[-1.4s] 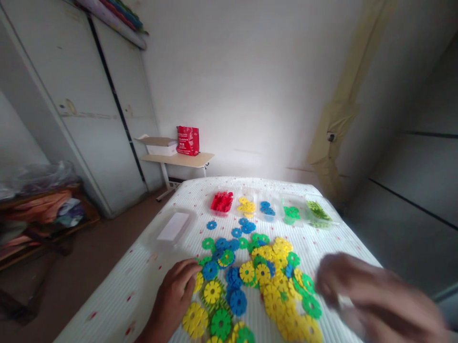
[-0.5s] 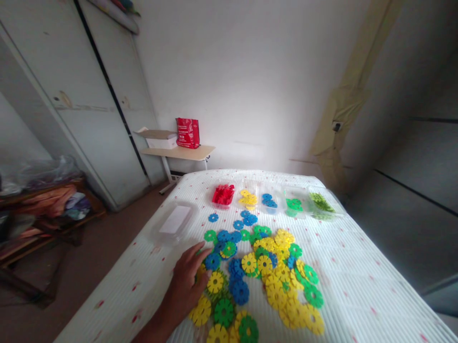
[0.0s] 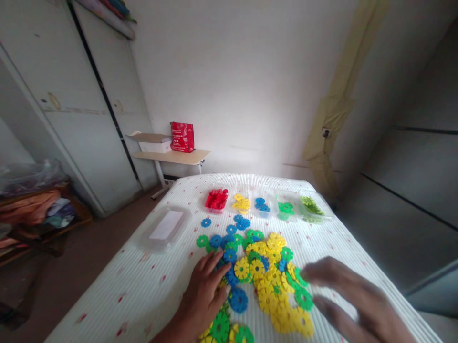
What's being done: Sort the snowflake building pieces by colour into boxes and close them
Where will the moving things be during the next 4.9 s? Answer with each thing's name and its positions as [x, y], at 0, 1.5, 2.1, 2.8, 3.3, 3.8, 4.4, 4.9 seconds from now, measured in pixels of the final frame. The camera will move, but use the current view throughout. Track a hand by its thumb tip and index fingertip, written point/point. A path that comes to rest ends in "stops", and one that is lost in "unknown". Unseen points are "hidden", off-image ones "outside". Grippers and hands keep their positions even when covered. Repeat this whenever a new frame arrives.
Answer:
green snowflake piece: hidden [286, 253] [286, 253] [286, 251] [295, 234] hidden hidden hidden
yellow snowflake piece: hidden [277, 241] [277, 241] [277, 241] [277, 241] [277, 241] [275, 241] [272, 230]
left hand: [223, 285]/[230, 266] [219, 263]/[221, 249] [210, 256]/[210, 245] stops
right hand: [327, 317]/[315, 300] [305, 278]/[297, 269] [306, 278]/[301, 271] [291, 257]/[284, 251] [297, 234]/[296, 233] [300, 233]/[297, 234] [280, 237]/[282, 239] [274, 229]/[275, 229]

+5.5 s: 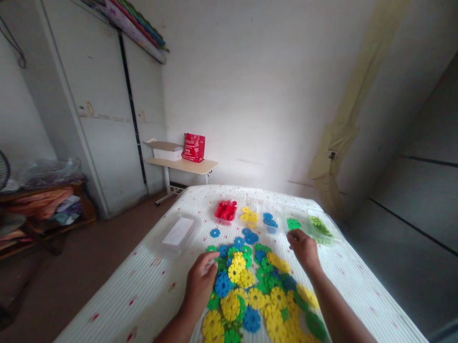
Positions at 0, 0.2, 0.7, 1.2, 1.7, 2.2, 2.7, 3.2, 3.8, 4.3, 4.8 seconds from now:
blue snowflake piece: [215, 232] [215, 232] [218, 231] [230, 232] [240, 242] hidden hidden hidden hidden hidden hidden
blue snowflake piece: hidden hidden [253, 238] [253, 238] [253, 238] [253, 238] [253, 238] [254, 238] [254, 238] [272, 215] hidden
left hand: [216, 263]/[219, 255] [214, 253]/[221, 245] [214, 235]/[221, 233] [229, 235]/[231, 233] [242, 238]/[238, 238] [248, 235]/[247, 233] [264, 213]/[261, 212] unknown
right hand: [289, 237]/[288, 240] [310, 256]/[307, 258] [311, 260]/[307, 261] [310, 260]/[307, 261] [310, 261]/[306, 262] [310, 261]/[306, 261] [311, 261]/[307, 262] [310, 262]/[306, 262] [310, 261]/[306, 262] [311, 262]/[306, 262] [285, 251]/[284, 257]

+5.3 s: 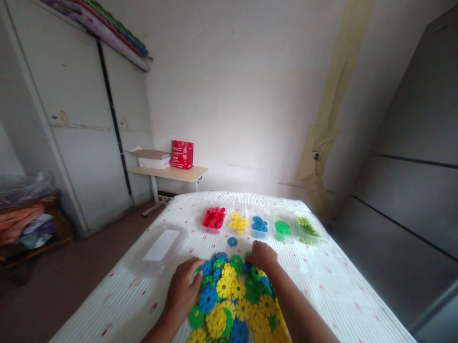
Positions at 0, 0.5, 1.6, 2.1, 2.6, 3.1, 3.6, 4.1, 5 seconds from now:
green snowflake piece: [249, 256] [275, 237] hidden hidden hidden hidden hidden hidden hidden
yellow snowflake piece: hidden [261, 270] [261, 270] [261, 270] [260, 266] [260, 262] [251, 242] [244, 226] hidden
left hand: [199, 272]/[205, 262] [197, 273]/[203, 265] [195, 274]/[202, 264] [251, 279]/[263, 270] unknown
right hand: [250, 258]/[253, 251] [275, 237]/[275, 235] [306, 264]/[303, 264] [306, 264]/[303, 264] [307, 263]/[303, 264] [307, 263]/[303, 264] [307, 264]/[303, 264] [307, 264]/[302, 265] [283, 280]/[283, 280]

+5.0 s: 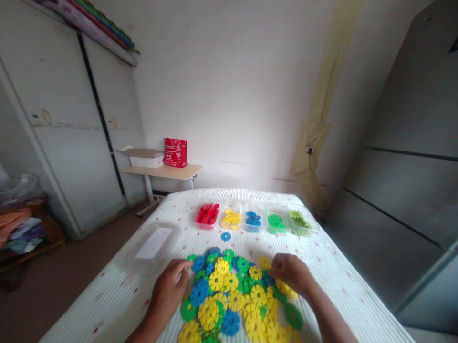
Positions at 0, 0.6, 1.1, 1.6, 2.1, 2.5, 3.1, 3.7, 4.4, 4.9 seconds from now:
blue snowflake piece: [268, 277] hidden hidden [257, 267] [254, 265] [258, 219] hidden hidden hidden hidden
blue snowflake piece: hidden hidden [201, 263] [201, 263] [201, 263] [201, 263] [201, 263] [200, 263] [229, 230] hidden
left hand: [186, 270]/[193, 266] [188, 270]/[194, 267] [187, 270]/[194, 268] [188, 271]/[195, 269] [187, 271]/[194, 269] [187, 271]/[195, 269] [186, 269]/[193, 258] [195, 268]/[199, 262] [230, 226]/[227, 229] [227, 227]/[230, 226]
right hand: [275, 270]/[275, 271] [270, 258]/[270, 259] [256, 262]/[254, 265] [266, 264]/[261, 265] [260, 271]/[252, 263] [260, 223]/[261, 220] [297, 250]/[295, 251] [296, 252]/[294, 253] stops

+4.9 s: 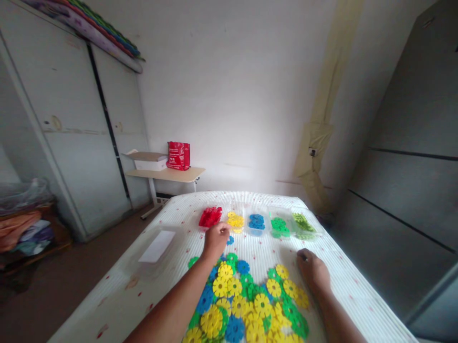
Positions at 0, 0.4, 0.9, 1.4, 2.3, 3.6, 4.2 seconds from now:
blue snowflake piece: [230, 240] [230, 240] [240, 245] hidden hidden hidden hidden
green snowflake piece: hidden hidden hidden [273, 273] [289, 258] hidden hidden
green snowflake piece: hidden hidden hidden hidden [284, 290] [288, 285] [286, 229]
left hand: [230, 231]/[233, 230] [215, 259]/[219, 248] [240, 261]/[243, 247] [226, 267]/[234, 264] [198, 274]/[204, 270] stops
right hand: [301, 259]/[298, 260] [282, 264]/[279, 264] [279, 267]/[276, 270] [280, 272]/[274, 268] [291, 259]/[294, 261] [297, 296]/[288, 285] [295, 228]/[297, 232]

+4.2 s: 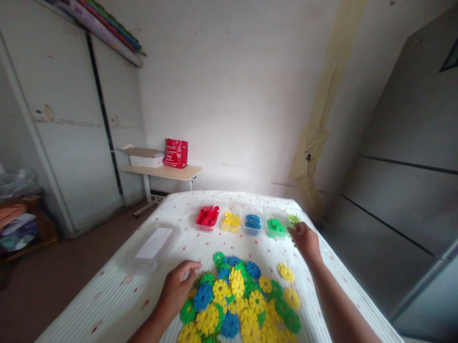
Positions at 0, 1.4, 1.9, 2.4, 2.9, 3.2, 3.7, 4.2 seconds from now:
green snowflake piece: [219, 258] [215, 260] [228, 252] [268, 217] hidden hidden hidden hidden
yellow snowflake piece: [286, 272] [286, 272] [286, 272] [286, 272] [285, 270] [285, 270] [244, 213] hidden
left hand: [195, 270]/[201, 268] [212, 263]/[213, 258] [229, 254]/[228, 249] [271, 217]/[268, 216] [198, 266]/[201, 264] [184, 274]/[184, 274] [184, 273]/[186, 273] [185, 276]/[189, 275]
right hand: [289, 227]/[291, 232] [296, 260]/[296, 264] [296, 259]/[295, 264] [297, 260]/[295, 265] [289, 268]/[287, 263] [289, 273]/[288, 270] [249, 219]/[249, 217] [292, 256]/[291, 259]

